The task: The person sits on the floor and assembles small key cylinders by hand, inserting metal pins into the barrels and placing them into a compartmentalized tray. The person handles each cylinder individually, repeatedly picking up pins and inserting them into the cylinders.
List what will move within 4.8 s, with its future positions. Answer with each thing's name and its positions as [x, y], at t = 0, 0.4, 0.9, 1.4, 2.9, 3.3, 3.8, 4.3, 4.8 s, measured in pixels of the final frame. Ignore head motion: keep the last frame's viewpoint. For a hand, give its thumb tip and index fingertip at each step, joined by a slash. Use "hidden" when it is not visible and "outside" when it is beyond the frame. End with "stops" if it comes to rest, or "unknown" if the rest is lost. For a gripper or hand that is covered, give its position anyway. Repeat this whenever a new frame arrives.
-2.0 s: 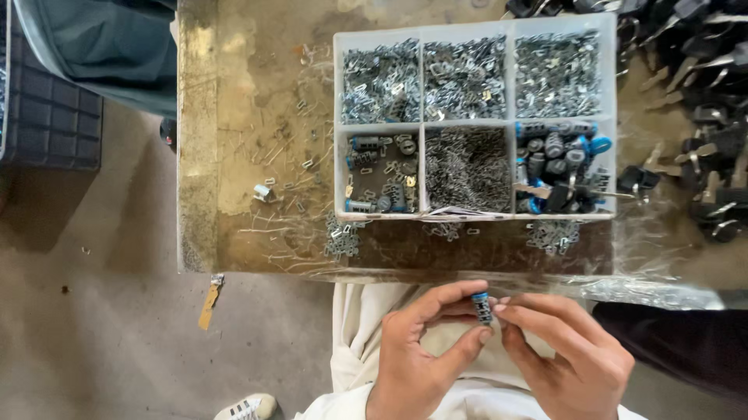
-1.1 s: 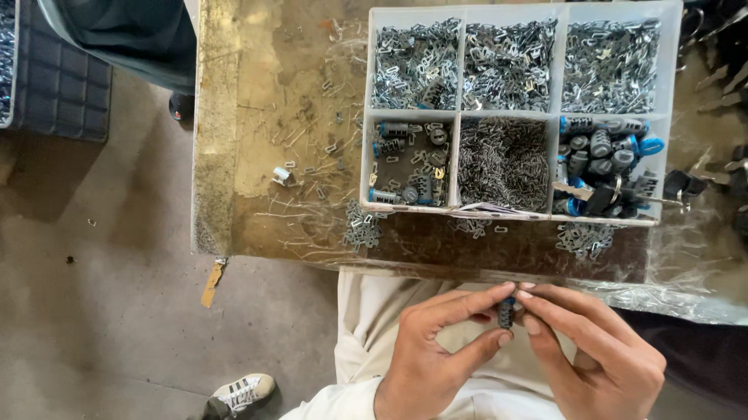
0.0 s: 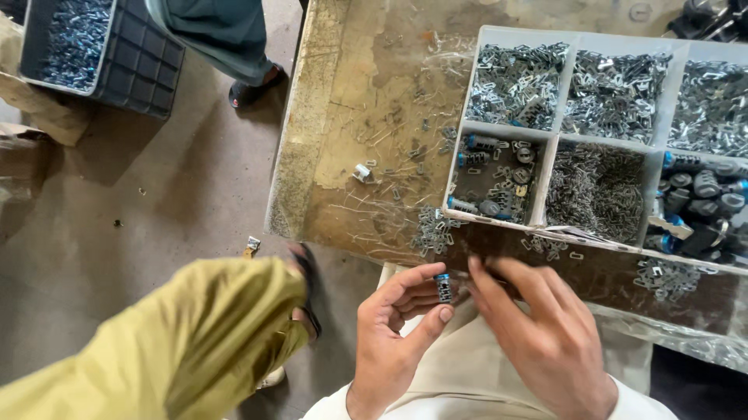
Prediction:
grey lock cylinder with blue cap: [444, 288] [504, 314] [537, 329] [539, 327] [553, 323] [452, 289] [476, 305] [529, 318] [527, 317]
left hand: [452, 312]/[441, 269] [511, 339]/[499, 290] [538, 356]/[537, 305] [544, 353]/[537, 305] [556, 353]/[553, 301] [460, 312]/[449, 267] [483, 328]/[469, 282] [533, 344]/[526, 294] [532, 344]/[525, 293]
right hand: [483, 294]/[479, 262] [526, 326]/[533, 303] [550, 335]/[562, 317] [637, 310]/[649, 287] [577, 343]/[580, 317] [484, 295]/[472, 245] [496, 311]/[505, 296] [555, 332]/[568, 316] [572, 320]/[571, 294]

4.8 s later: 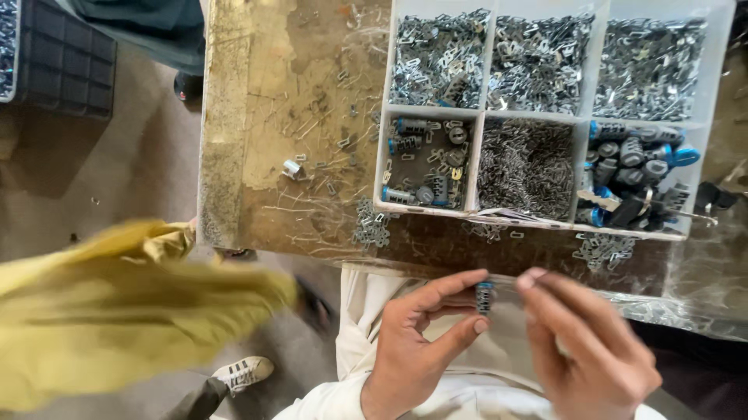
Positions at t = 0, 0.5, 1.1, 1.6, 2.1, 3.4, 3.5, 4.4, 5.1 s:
grey lock cylinder with blue cap: [483, 299] [490, 301] [490, 301] [391, 275] [396, 274] [490, 323] [491, 322] [494, 327] hidden
black-headed keys on a ring: [631, 210] [631, 210] [631, 210] [631, 210] [631, 210] [631, 210] [631, 210] [541, 330] hidden
left hand: [486, 327]/[482, 274] [494, 329]/[488, 277] [491, 330]/[488, 277] [397, 299]/[387, 254] [403, 297]/[394, 253] [495, 336]/[487, 302] [493, 339]/[488, 308] [494, 341]/[487, 302] [399, 131]/[399, 140]
right hand: [526, 300]/[522, 275] [517, 311]/[522, 295] [515, 323]/[510, 301] [421, 261]/[402, 219] [433, 281]/[423, 249] [547, 297]/[556, 271] [639, 245]/[668, 208] [523, 330]/[522, 306] [553, 303]/[566, 264]

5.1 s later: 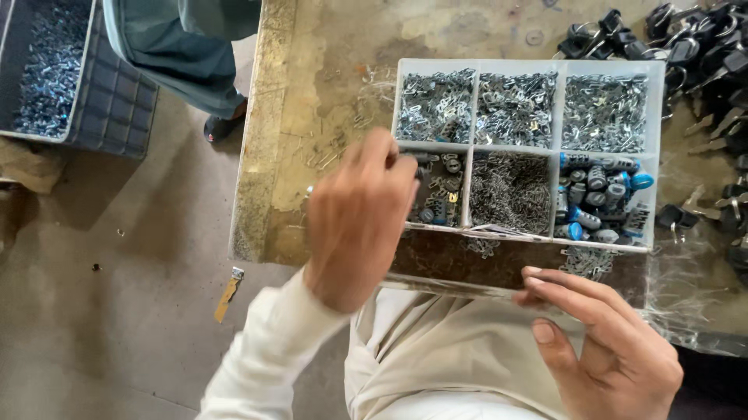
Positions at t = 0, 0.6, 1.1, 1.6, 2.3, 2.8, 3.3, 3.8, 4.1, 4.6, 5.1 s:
grey lock cylinder with blue cap: hidden [478, 315] [542, 163] [534, 162] [531, 169] [530, 171] [524, 171] stops
left hand: [397, 166]/[397, 172] [493, 325]/[488, 279] [536, 190]/[550, 133] [520, 186]/[539, 142] [520, 192]/[539, 146] [518, 196]/[538, 149] [520, 193]/[541, 145] [521, 193]/[538, 142] [516, 195]/[532, 146] [517, 200]/[539, 153] [513, 198]/[541, 151]
right hand: [536, 314]/[545, 279] [491, 331]/[496, 308] [537, 205]/[544, 174] [546, 198]/[550, 175] [548, 207]/[556, 184] [544, 203]/[559, 180] [546, 202]/[559, 185] [536, 197]/[543, 174] [551, 198]/[556, 180] [548, 202]/[555, 189] [541, 208]/[550, 191]

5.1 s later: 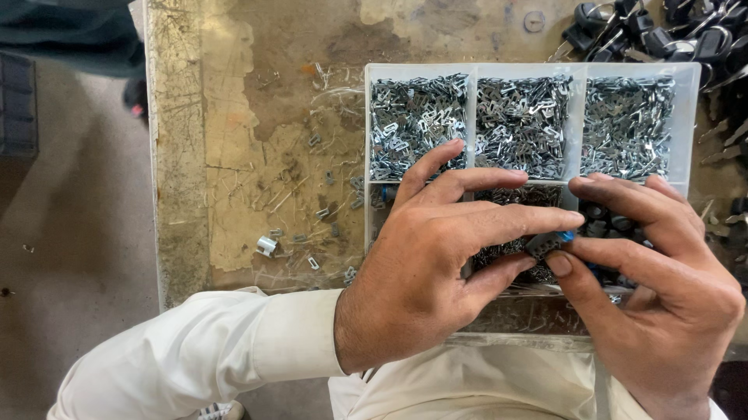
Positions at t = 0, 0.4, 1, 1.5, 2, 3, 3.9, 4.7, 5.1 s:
grey lock cylinder with blue cap: [549, 243] [549, 246] [546, 241] [547, 236] [548, 241] [542, 239] [568, 244] outside outside
black-headed keys on a ring: hidden hidden hidden hidden hidden hidden hidden [744, 272] [665, 290]
left hand: [532, 271]/[578, 220] [527, 265]/[583, 222] [531, 274]/[560, 215] [536, 268]/[568, 215] [535, 276]/[566, 218] [532, 274]/[561, 212] [535, 276]/[579, 226] outside/[526, 403] outside/[521, 399]
right hand: [556, 258]/[569, 240] [556, 255]/[572, 241] [572, 254]/[583, 249] [574, 251]/[581, 235] [572, 256]/[590, 241] [559, 258]/[575, 249] [701, 275]/[732, 252] outside [667, 318]/[699, 298]

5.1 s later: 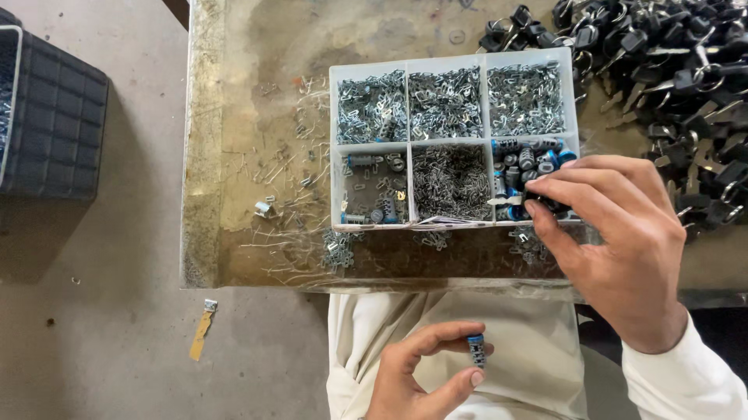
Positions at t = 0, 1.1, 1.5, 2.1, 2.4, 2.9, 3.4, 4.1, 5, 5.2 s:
grey lock cylinder with blue cap: [477, 351] [456, 312] [471, 313] [473, 318] [467, 319] [365, 297] [408, 303] [433, 304] [426, 301] [427, 302]
left hand: [478, 375]/[477, 329] [466, 334]/[451, 292] [473, 340]/[468, 294] [475, 341]/[475, 292] [468, 342]/[467, 294] [374, 316]/[358, 276] [417, 324]/[403, 283] [439, 327]/[432, 282] [432, 322]/[424, 281] [434, 322]/[426, 281]
right hand: [534, 209]/[541, 185] [481, 318]/[487, 302] [495, 323]/[499, 306] [485, 322]/[488, 304] [478, 315]/[483, 298] [384, 278]/[363, 240] [425, 311]/[427, 293] [460, 296]/[456, 275] [461, 279]/[463, 254] [452, 269]/[452, 249]

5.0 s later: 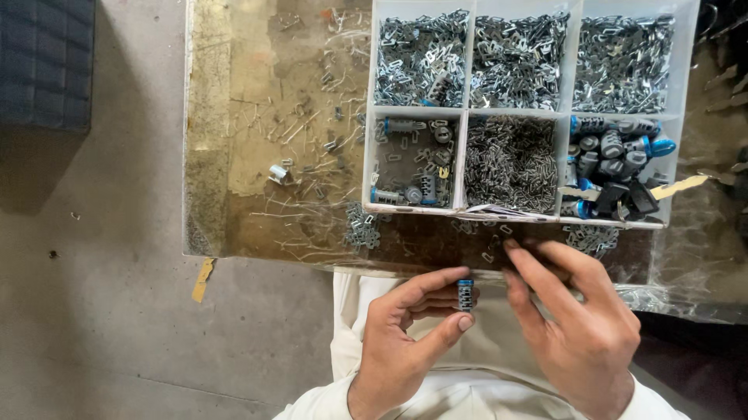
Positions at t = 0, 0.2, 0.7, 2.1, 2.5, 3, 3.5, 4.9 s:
grey lock cylinder with blue cap: [465, 295] [466, 297] [478, 299] [484, 301] [472, 299] [373, 279] [399, 281] [408, 285]
left hand: [471, 322]/[464, 272] [473, 321]/[466, 272] [484, 325]/[476, 274] [488, 329]/[480, 277] [475, 329]/[470, 276] [381, 301]/[371, 257] [404, 306]/[395, 261] [419, 309]/[403, 262]
right hand: [510, 275]/[520, 248] [501, 262]/[506, 241] [512, 308]/[521, 293] [513, 312]/[521, 297] [499, 310]/[499, 287] [403, 266]/[382, 231] [440, 283]/[433, 262] [449, 293]/[454, 275]

